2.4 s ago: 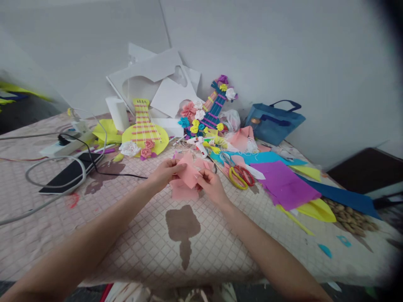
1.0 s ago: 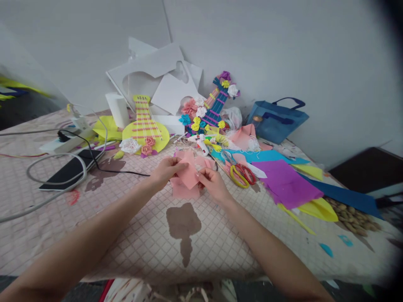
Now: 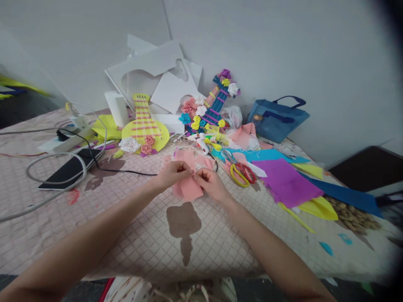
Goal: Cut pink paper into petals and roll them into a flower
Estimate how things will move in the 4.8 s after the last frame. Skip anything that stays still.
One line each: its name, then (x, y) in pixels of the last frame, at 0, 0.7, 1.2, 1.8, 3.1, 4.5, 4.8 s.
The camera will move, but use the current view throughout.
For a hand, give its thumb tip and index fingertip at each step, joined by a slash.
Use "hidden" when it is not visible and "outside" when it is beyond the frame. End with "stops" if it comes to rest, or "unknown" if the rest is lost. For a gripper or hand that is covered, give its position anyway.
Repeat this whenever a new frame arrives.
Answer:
small pink paper piece: (191, 185) (195, 174) (197, 172) (201, 170) (193, 178) (191, 180) (194, 167)
left hand: (196, 170)/(189, 175) (191, 161)/(186, 170) (197, 174)/(190, 179) (197, 186)/(193, 184) (194, 168)/(187, 175) (191, 169)/(187, 174) (192, 164)/(191, 167)
right hand: (194, 176)/(197, 180) (200, 170)/(203, 175) (203, 167)/(205, 172) (207, 165)/(208, 169) (196, 173)/(197, 175) (195, 178)/(199, 179) (199, 170)/(202, 172)

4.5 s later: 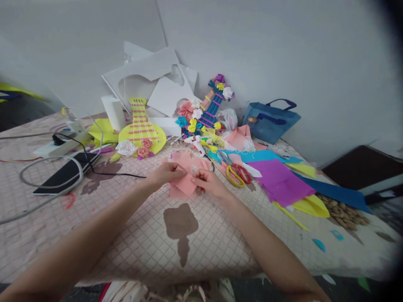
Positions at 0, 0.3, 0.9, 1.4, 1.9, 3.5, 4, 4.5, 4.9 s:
small pink paper piece: (188, 181) (191, 169) (185, 167) (183, 164) (188, 170) (170, 151) (170, 152) (171, 156) (173, 159)
red and yellow handled scissors: (234, 171) (234, 171) (233, 169) (240, 167) (205, 171) (189, 191) stops
left hand: (188, 171)/(183, 176) (188, 166)/(188, 168) (186, 168)/(187, 168) (182, 163)/(180, 164) (189, 171)/(188, 171) (167, 150)/(164, 149) (168, 151)/(166, 150) (174, 158)/(171, 156) (175, 161)/(175, 157)
right hand: (191, 179)/(195, 181) (195, 172)/(198, 174) (231, 173)/(239, 174) (237, 168)/(244, 169) (195, 177)/(202, 171) (196, 180)/(179, 200) unknown

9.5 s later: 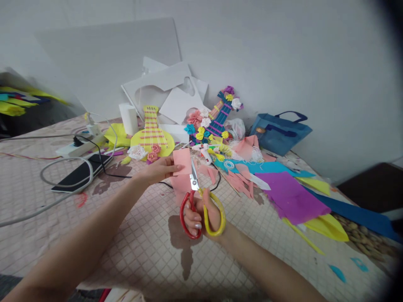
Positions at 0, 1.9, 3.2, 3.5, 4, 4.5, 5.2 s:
small pink paper piece: (182, 164) (187, 170) (193, 170) (206, 171) stops
red and yellow handled scissors: (198, 198) (201, 195) (236, 178) (240, 176) (241, 178) (239, 178) (245, 178)
left hand: (184, 169)/(186, 167) (189, 177)/(193, 172) (197, 173)/(189, 176) (211, 170)/(208, 169) (178, 171)/(176, 172) (174, 177)/(171, 176) (178, 173)/(178, 173)

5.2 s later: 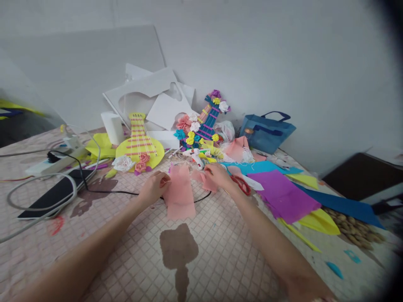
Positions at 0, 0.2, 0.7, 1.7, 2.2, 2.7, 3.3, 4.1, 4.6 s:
small pink paper piece: (200, 177) (198, 175) (215, 159) (213, 169) (200, 179) (197, 180) (206, 175) (202, 177) (195, 177)
left hand: (168, 182)/(169, 182) (169, 182)/(170, 182) (173, 182)/(173, 182) (199, 179)/(199, 181) (194, 178)/(201, 182) unknown
right hand: (208, 172)/(205, 174) (203, 173)/(202, 175) (220, 162)/(220, 163) (217, 172)/(220, 174) (207, 178)/(210, 181) (209, 174)/(207, 180) (211, 173)/(212, 176) (205, 179)/(205, 179) (211, 170)/(196, 183)

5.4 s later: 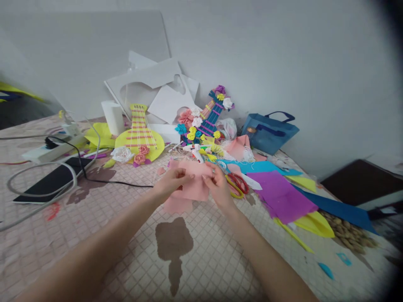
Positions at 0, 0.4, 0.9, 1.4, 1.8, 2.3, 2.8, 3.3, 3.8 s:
left hand: (194, 173)/(191, 178) (190, 171)/(185, 174) (183, 166)/(186, 167) (191, 177)/(189, 170) (197, 178)/(194, 175) (197, 181)/(190, 183) (195, 175)/(190, 180) (198, 178)/(191, 183) (203, 188)/(195, 193)
right hand: (204, 176)/(206, 164) (202, 177)/(204, 177) (207, 176)/(206, 175) (205, 174)/(201, 175) (201, 177)/(202, 179) (200, 178)/(201, 182) (200, 177)/(202, 182) (203, 176)/(206, 182) (206, 174)/(209, 180)

